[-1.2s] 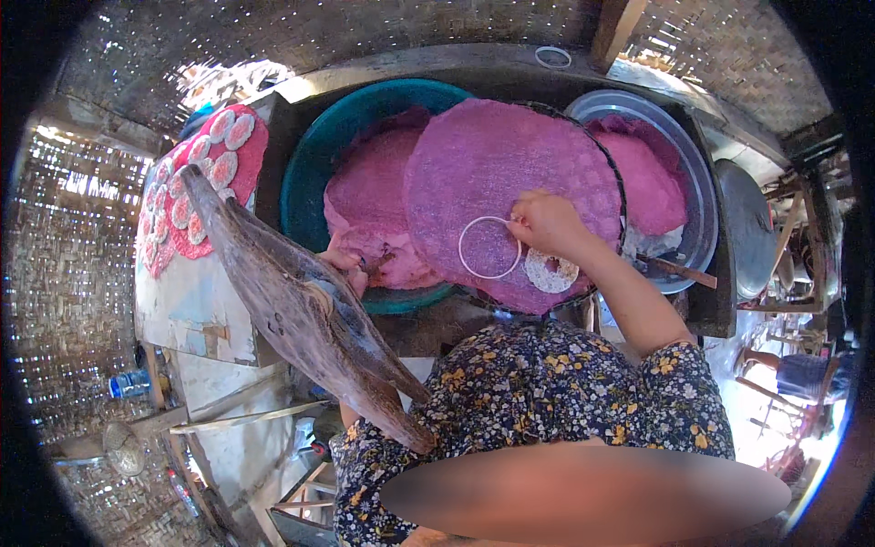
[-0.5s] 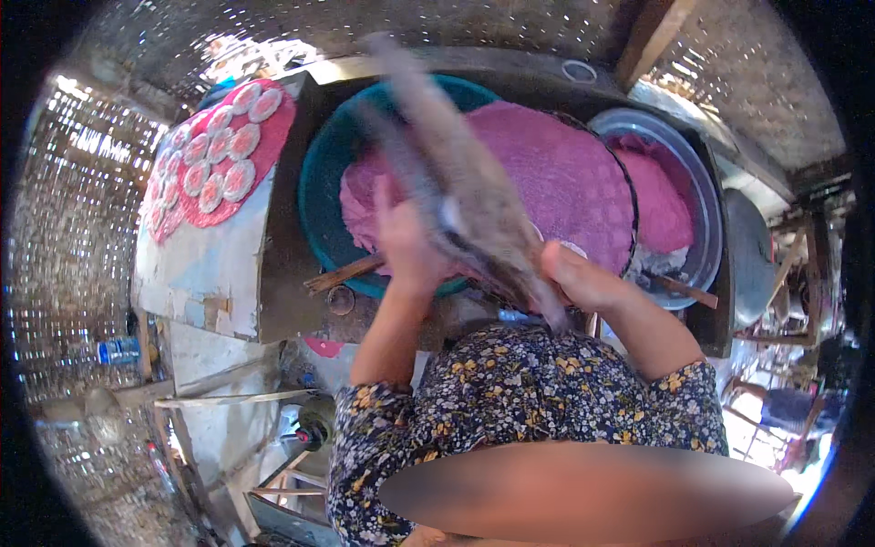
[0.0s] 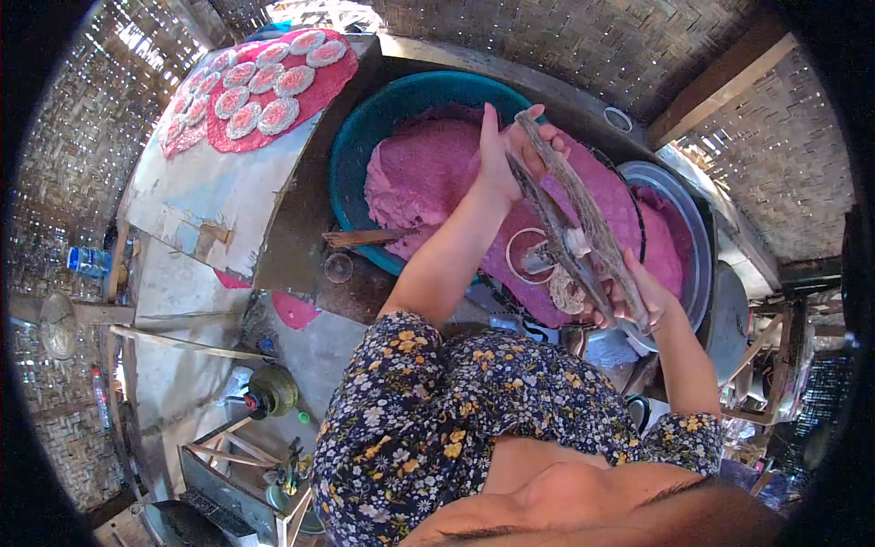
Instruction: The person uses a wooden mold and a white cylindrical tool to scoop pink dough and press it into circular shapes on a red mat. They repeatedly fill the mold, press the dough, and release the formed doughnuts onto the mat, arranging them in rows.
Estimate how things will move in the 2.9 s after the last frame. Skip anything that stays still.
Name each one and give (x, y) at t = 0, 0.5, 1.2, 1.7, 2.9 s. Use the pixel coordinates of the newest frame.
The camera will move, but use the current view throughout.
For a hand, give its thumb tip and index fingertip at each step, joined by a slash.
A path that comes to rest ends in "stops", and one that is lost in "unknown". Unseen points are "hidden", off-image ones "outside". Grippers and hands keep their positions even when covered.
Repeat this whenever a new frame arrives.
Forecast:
wooden press mold: (574, 226) (558, 225) (572, 237) (550, 193) (337, 227)
white plastic ring: (532, 256) (532, 256) (532, 256) (532, 256) (503, 220)
left hand: (484, 106)/(542, 107) (455, 118)/(503, 115) (472, 133)/(514, 142) (431, 91)/(492, 81) (392, 206)/(379, 207)
right hand: (628, 246)/(586, 278) (605, 240)/(578, 278) (614, 253)/(605, 286) (593, 224)/(579, 244) (535, 204)/(540, 205)

